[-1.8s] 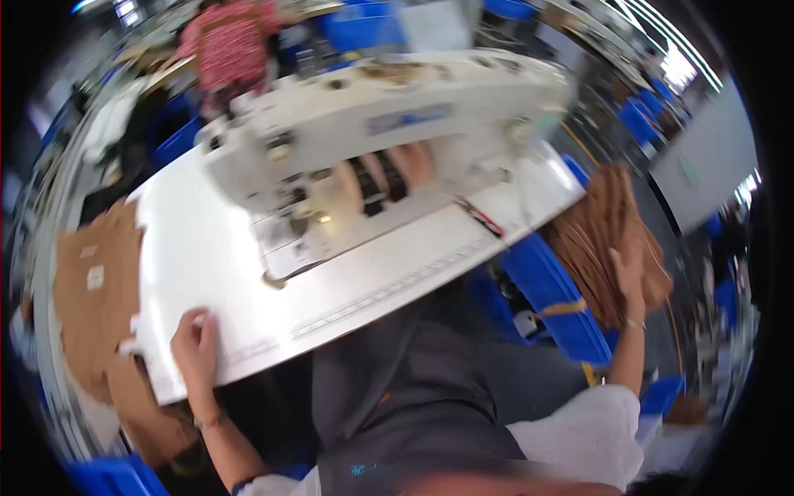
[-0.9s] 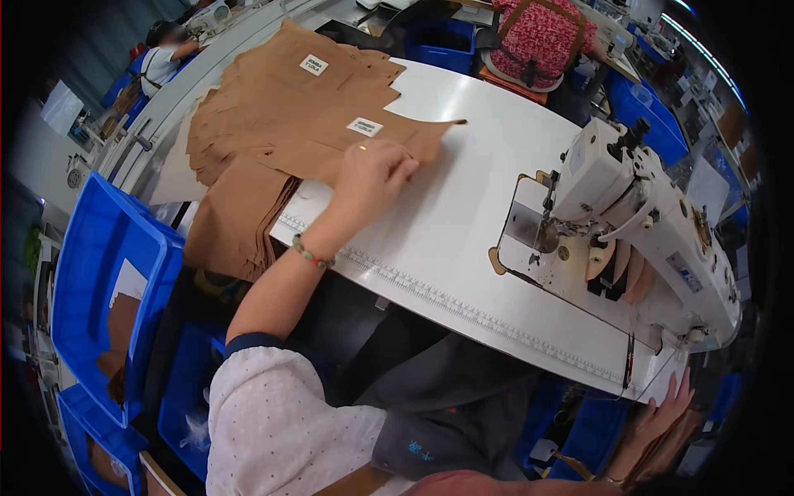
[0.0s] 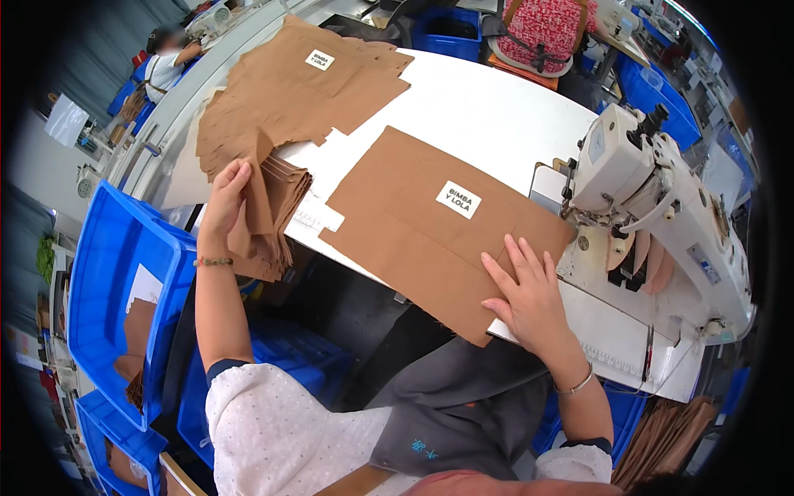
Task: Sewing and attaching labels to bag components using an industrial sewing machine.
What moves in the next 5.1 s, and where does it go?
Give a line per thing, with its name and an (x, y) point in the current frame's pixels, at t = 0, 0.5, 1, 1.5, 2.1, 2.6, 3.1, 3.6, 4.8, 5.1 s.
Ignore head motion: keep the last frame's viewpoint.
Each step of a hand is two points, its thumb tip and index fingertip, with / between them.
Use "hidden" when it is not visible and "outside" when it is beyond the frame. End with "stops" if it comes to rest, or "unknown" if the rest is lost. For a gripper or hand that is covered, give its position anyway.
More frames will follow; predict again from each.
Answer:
brown fabric panel with white stripe: (257, 198) (455, 267) (443, 255) (452, 261) (457, 261) (461, 271) (456, 264) stops
left hand: (254, 164)/(261, 170) (495, 231)/(485, 211) (480, 218)/(455, 191) (517, 241)/(505, 220) (524, 237)/(521, 221) (535, 227)/(540, 221) (530, 225)/(521, 229) (525, 252)/(525, 247) (519, 263)/(521, 256) (529, 251)/(531, 238)
right hand: (483, 304)/(487, 256) (477, 315)/(472, 273) (482, 303)/(479, 279) (489, 316)/(487, 299) (540, 246)/(530, 246) (545, 246)/(533, 251) (541, 251)/(534, 258) (540, 259)/(536, 254) (534, 262)/(538, 260) (532, 257)/(531, 258)

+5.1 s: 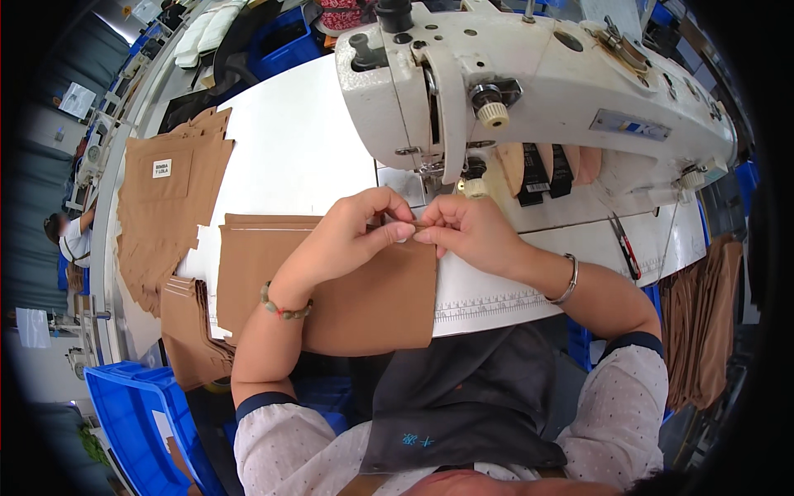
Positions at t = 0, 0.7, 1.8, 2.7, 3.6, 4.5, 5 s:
brown fabric panel with white stripe: (341, 294) (343, 291) (343, 295) (306, 306) (344, 278) (350, 279) (350, 276)
left hand: (408, 235)/(402, 220) (408, 233)/(401, 223) (409, 228)/(408, 228) (237, 228)/(246, 228) (412, 196)/(410, 198) (412, 197)/(408, 200) (416, 185)/(411, 176)
right hand: (417, 236)/(420, 236) (419, 237)/(423, 237) (420, 244)/(432, 242) (373, 333)/(381, 321) (458, 240)/(462, 235) (452, 231)/(438, 218) (452, 222)/(449, 217)

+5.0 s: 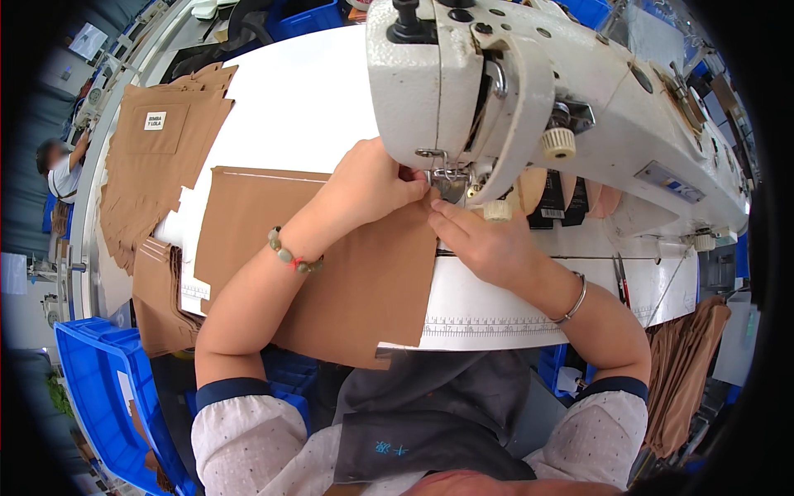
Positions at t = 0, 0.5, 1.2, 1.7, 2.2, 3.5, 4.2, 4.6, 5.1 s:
brown fabric panel with white stripe: (335, 270) (338, 267) (350, 268) (352, 269) (350, 259) (313, 240) stops
black printed care label: (551, 196) (551, 196) (551, 196) (551, 196) (551, 196) (553, 195) (448, 262) (434, 255) (439, 255)
left hand: (422, 182)/(418, 171) (426, 175)/(424, 158) (417, 189)/(407, 175) (417, 186)/(398, 172) (412, 172)/(411, 153) (380, 247)/(384, 211) (464, 245)/(465, 245) (455, 241)/(455, 239) (454, 239)/(454, 243)
right hand: (453, 229)/(451, 223) (452, 218)/(444, 209) (446, 268)/(434, 252) (436, 282)/(432, 258) (444, 256)/(435, 238) (544, 228)/(545, 212) (491, 287)/(498, 287) (548, 230)/(551, 227) (582, 216)/(578, 208)

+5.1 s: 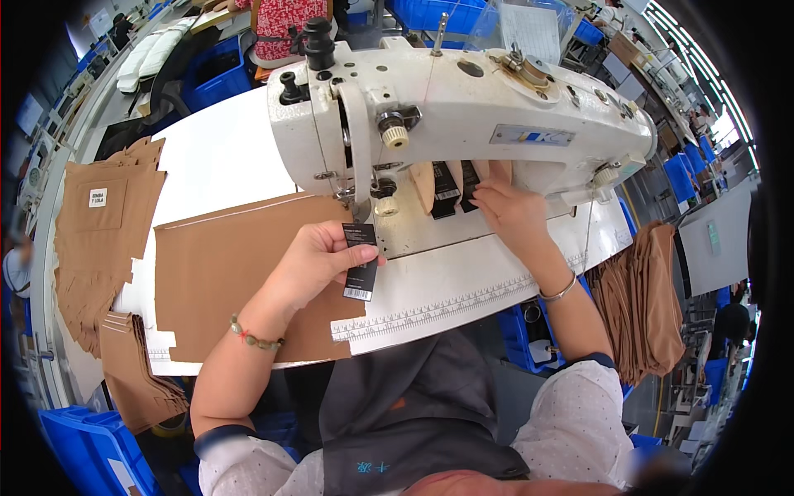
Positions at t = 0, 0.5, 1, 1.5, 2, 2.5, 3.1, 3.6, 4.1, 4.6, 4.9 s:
brown fabric panel with white stripe: (248, 273) (248, 273) (248, 273) (248, 273) (248, 273) (261, 273) (264, 265) (253, 255) (215, 257) stops
black printed care label: (360, 262) (370, 270) (330, 241) (342, 243) (336, 245) (308, 283) (335, 341) (365, 304) (331, 254) stops
black printed care label: (470, 186) (373, 266) (328, 239) (344, 240) (338, 242) (312, 278) (342, 336) (371, 300) (337, 251) (339, 246) (338, 244)
left hand: (373, 250)/(374, 255) (375, 265)/(374, 262) (315, 249)/(315, 231) (326, 247)/(329, 234) (330, 243)/(329, 234) (311, 277)/(304, 276) (330, 342)/(323, 338) (362, 306)/(359, 304) (326, 246)/(324, 243) (332, 241)/(327, 239) (333, 242)/(328, 239)
right hand: (484, 200)/(478, 195) (389, 309)/(385, 297) (365, 247)/(362, 236) (371, 246)/(377, 244) (372, 248)/(374, 243) (370, 315)/(371, 295) (363, 307)/(367, 301) (358, 268)/(351, 255) (389, 232)/(395, 232) (382, 238)/(386, 236) (378, 250)/(365, 243)

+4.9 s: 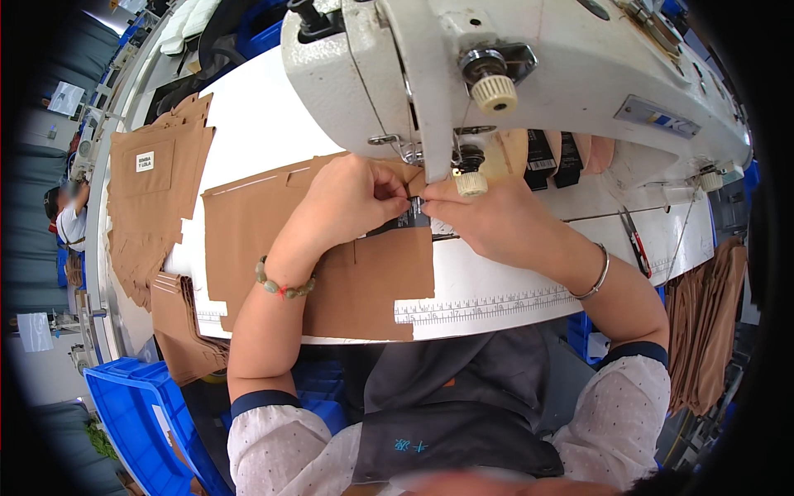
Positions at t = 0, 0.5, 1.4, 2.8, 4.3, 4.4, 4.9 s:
brown fabric panel with pocket and white logo label: (354, 283) (354, 283) (354, 283) (267, 273) (269, 256) stops
brown fabric panel with white stripe: (261, 223) (309, 224) (298, 208) (302, 207) (311, 190) stops
black printed care label: (402, 217) (385, 213) hidden hidden hidden hidden hidden
black printed care label: (404, 217) (389, 213) hidden hidden hidden hidden hidden
left hand: (402, 205)/(397, 201) (362, 199)/(338, 172) (367, 248)/(390, 205) (406, 237)/(424, 212) (397, 250)/(412, 237) (395, 250)/(414, 236) (388, 254)/(418, 234)
right hand: (454, 219)/(438, 209) (445, 230)/(438, 223) (448, 234)/(434, 223) (451, 252)/(448, 246) (462, 239)/(457, 233) (459, 240)/(456, 234) (455, 245)/(434, 238)

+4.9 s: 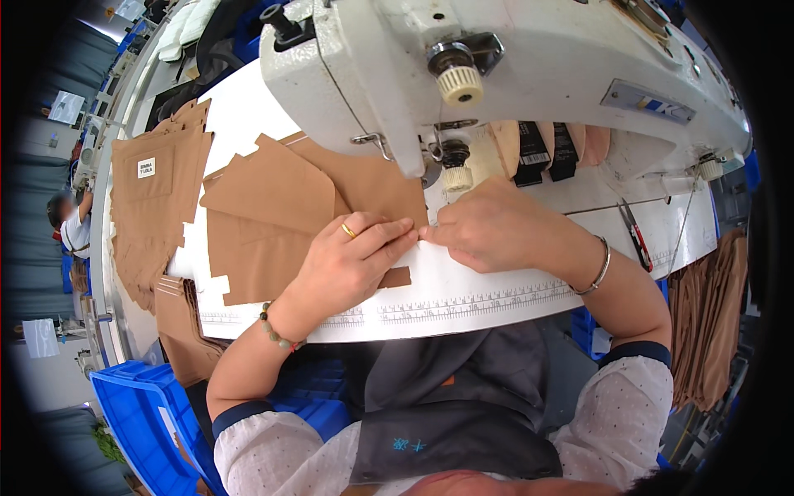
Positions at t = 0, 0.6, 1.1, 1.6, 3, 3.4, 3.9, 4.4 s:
brown fabric panel with pocket and white logo label: (267, 254) (253, 214) (253, 210) hidden hidden hidden hidden hidden
brown fabric panel with white stripe: (310, 188) (275, 149) (271, 145) (309, 211) (342, 269) (342, 272) (344, 270) (350, 285)
left hand: (384, 251)/(413, 231) (376, 188)/(402, 174) (375, 186)/(396, 169) (297, 189)/(285, 169) (398, 193)/(381, 187) (398, 191)/(378, 192) (400, 186)/(378, 191) (390, 219)/(408, 194)
right hand: (451, 241)/(430, 234) (444, 203)/(446, 200) (446, 203)/(446, 199) (403, 270)/(374, 245) (419, 259)/(420, 249) (427, 261)/(423, 250) (427, 258)/(423, 246) (424, 253)/(420, 243)

